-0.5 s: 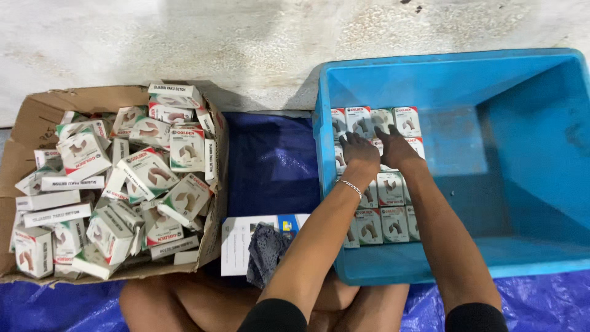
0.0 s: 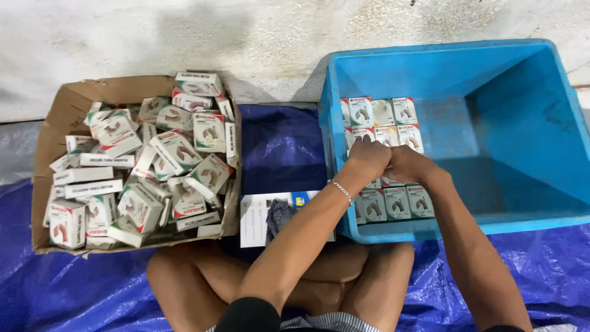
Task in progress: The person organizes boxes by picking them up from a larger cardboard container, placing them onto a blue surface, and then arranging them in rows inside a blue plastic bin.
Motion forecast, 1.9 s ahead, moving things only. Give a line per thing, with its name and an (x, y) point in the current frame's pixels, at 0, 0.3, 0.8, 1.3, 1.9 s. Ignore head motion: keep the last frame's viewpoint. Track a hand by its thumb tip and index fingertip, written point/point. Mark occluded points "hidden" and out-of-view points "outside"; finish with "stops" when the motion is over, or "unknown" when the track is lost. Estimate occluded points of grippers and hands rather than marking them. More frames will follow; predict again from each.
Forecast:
left hand: (380, 161)/(378, 158) (364, 173)/(360, 175) (305, 191)/(308, 177) (263, 175)/(256, 168) (229, 147)/(210, 140)
right hand: (380, 174)/(384, 172) (371, 186)/(361, 176) (298, 210)/(301, 189) (253, 186)/(253, 172) (232, 157)/(227, 132)

